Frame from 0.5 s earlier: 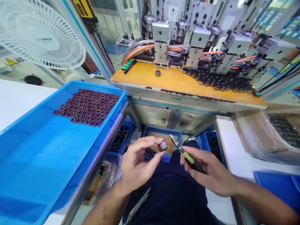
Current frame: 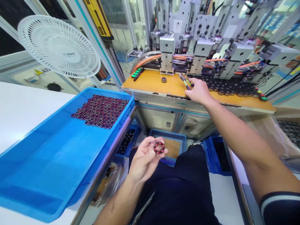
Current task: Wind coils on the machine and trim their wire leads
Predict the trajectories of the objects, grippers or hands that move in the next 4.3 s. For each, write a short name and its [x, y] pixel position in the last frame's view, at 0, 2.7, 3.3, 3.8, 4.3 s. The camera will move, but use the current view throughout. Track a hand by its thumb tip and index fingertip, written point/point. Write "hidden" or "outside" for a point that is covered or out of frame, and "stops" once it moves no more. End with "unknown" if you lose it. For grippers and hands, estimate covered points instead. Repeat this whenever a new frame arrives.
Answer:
copper-wound ring stator: [164, 79] [164, 79] [168, 84] [183, 141] [167, 152]
left hand: [156, 152]/[154, 140] [147, 85]/[144, 78] [171, 87]/[163, 72] [182, 147]/[179, 125] [170, 158]/[160, 136]

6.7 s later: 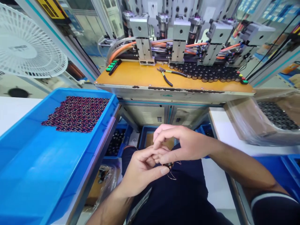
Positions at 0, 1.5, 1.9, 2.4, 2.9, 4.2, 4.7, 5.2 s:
copper-wound ring stator: [168, 165] [162, 167] [161, 168] [165, 171] [167, 163] [171, 163] [158, 164] [166, 164]
left hand: [170, 169]/[171, 157] [164, 179]/[164, 158] [163, 184]/[164, 160] [166, 187]/[169, 165] [173, 176]/[170, 156] [159, 174]/[172, 163] [153, 219]/[149, 176] [159, 174]/[167, 159]
right hand: [161, 161]/[159, 153] [169, 162]/[172, 170] [172, 172]/[175, 178] [178, 170]/[173, 173] [178, 160]/[175, 162] unknown

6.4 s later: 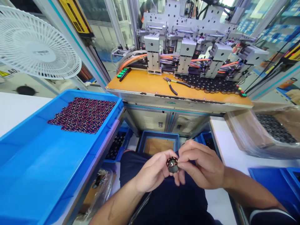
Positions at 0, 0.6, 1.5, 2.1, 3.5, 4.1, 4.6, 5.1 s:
green and black cutting pliers: [172, 84] [172, 84] [172, 84] [172, 84] [172, 84] [172, 84] [170, 82] [181, 119]
copper-wound ring stator: [172, 164] [176, 155] [174, 150] [174, 151] [166, 150] [166, 155] [150, 148] [145, 142]
left hand: [163, 155]/[175, 162] [160, 156]/[170, 153] [175, 157]/[168, 150] [164, 149]/[168, 145] [166, 156]/[170, 150] [164, 163]/[170, 158] [151, 155]/[153, 153] [147, 149]/[147, 145]
right hand: [182, 161]/[180, 166] [185, 154]/[184, 159] [183, 148]/[184, 155] [174, 162]/[170, 153] [196, 139]/[195, 140] [175, 155]/[180, 164] [164, 86]/[172, 83] [182, 127]/[175, 113]

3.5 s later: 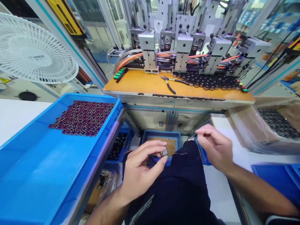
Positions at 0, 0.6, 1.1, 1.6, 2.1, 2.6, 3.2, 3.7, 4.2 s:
green and black cutting pliers: [170, 82] [170, 82] [167, 80] [180, 118] [177, 167] [177, 167] [182, 164] [181, 165] [181, 166]
copper-wound ring stator: [164, 152] [163, 158] [146, 151] [141, 145] [150, 146] [150, 148] [152, 150] stops
left hand: [164, 158]/[167, 152] [162, 165]/[167, 161] [148, 158]/[149, 156] [143, 152]/[143, 148] [151, 153]/[152, 148] [150, 155]/[152, 150] [152, 159]/[138, 152] stops
right hand: [194, 139]/[193, 141] [172, 157]/[178, 166] [161, 85]/[169, 81] [181, 126]/[173, 112] [183, 188]/[168, 158] [179, 185]/[164, 160] [187, 182]/[175, 154] [188, 186]/[172, 157] [182, 184]/[167, 173]

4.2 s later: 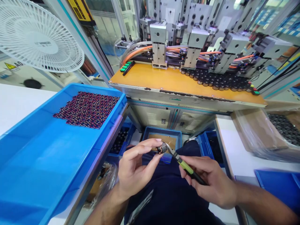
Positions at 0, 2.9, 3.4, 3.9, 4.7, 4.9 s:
green and black cutting pliers: [185, 166] [157, 62] [294, 102] stops
right hand: [188, 184]/[175, 171] [151, 73]/[157, 71] outside/[298, 167] unknown

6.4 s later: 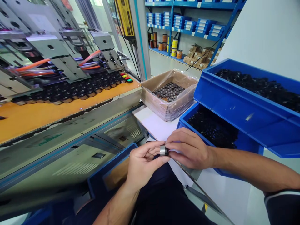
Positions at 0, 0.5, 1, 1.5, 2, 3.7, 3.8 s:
bare metal stator core: [163, 151] [162, 150] [162, 149] [162, 149] [162, 148] [143, 144] [149, 144]
left hand: [170, 159]/[165, 142] [169, 159]/[164, 142] [169, 158]/[164, 141] [169, 157]/[164, 140] [171, 156]/[164, 141] [152, 153]/[146, 139] [156, 152]/[150, 138]

